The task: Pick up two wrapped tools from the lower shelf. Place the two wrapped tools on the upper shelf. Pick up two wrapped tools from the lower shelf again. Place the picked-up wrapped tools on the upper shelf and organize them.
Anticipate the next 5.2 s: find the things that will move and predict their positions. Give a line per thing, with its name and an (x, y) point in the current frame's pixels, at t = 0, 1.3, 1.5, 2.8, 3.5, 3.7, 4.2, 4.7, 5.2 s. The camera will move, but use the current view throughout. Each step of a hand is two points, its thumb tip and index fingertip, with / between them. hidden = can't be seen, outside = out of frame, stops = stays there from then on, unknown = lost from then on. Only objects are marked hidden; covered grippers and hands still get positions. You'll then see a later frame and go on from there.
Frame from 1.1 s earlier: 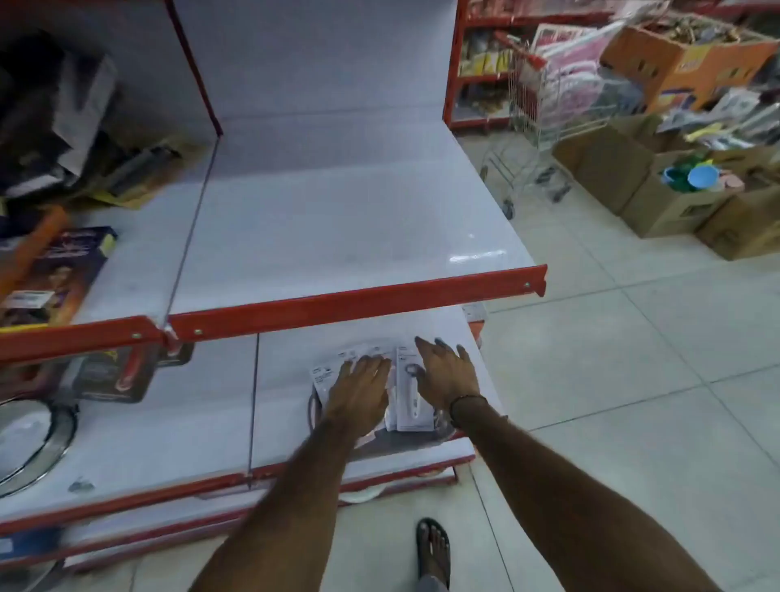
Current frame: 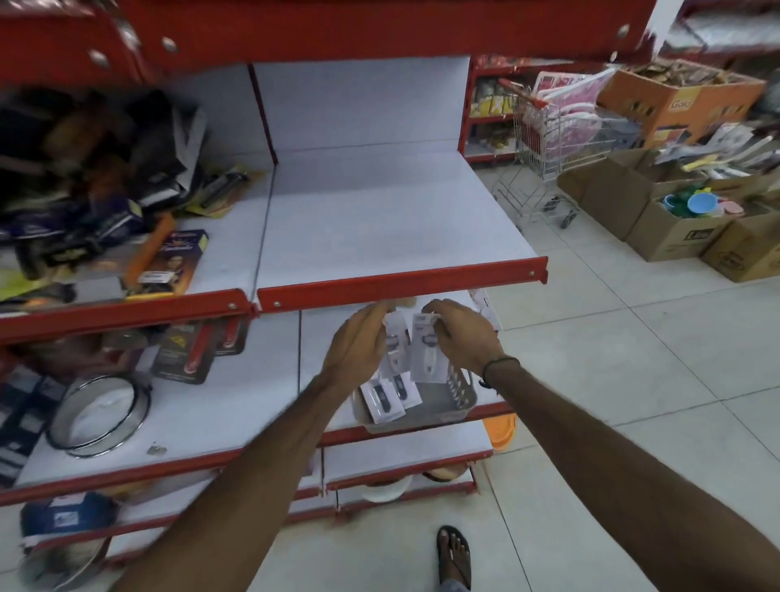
packaged white bottle opener: (395, 345) (321, 246) stops
packaged white bottle opener: (428, 348) (367, 245) (368, 253) stops
packaged grey bottle opener: (381, 398) (381, 398) (381, 398) (381, 398) (389, 300) (396, 240) (408, 230) (411, 253) (411, 253)
packaged dark blue bottle opener: (403, 388) (403, 388) (403, 388) (403, 388) (444, 305) (459, 248) (460, 213) (458, 242) (458, 242)
left hand: (380, 320)/(391, 303) (311, 217)/(324, 209) (315, 232)/(319, 217) (362, 359)/(361, 345) (374, 271)/(389, 246) (379, 198)/(393, 173) (383, 194)/(400, 187) (365, 216)/(378, 205) (320, 271)/(322, 244)
right hand: (437, 317)/(428, 309) (369, 212)/(358, 207) (371, 225)/(360, 211) (395, 350)/(390, 333) (452, 270)/(441, 260) (471, 197)/(460, 191) (463, 169)/(453, 169) (449, 219)/(440, 210) (382, 268)/(371, 234)

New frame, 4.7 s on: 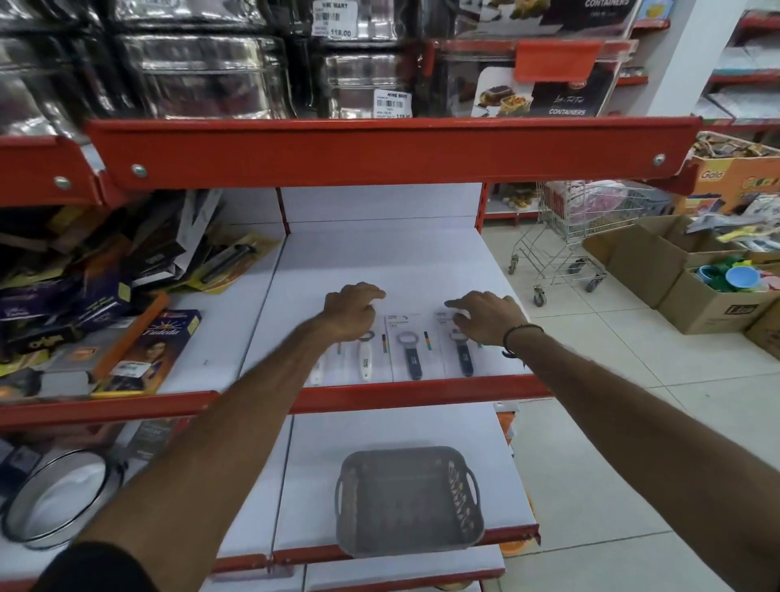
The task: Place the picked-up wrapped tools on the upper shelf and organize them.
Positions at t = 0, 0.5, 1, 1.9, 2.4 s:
left hand: (365, 308)/(381, 294) (308, 371)/(316, 336) (314, 369)/(316, 338) (362, 379)/(365, 337) (405, 348)/(398, 314)
right hand: (458, 314)/(449, 301) (378, 371)/(371, 326) (373, 375)/(363, 334) (417, 372)/(399, 332) (470, 364)/(451, 316)

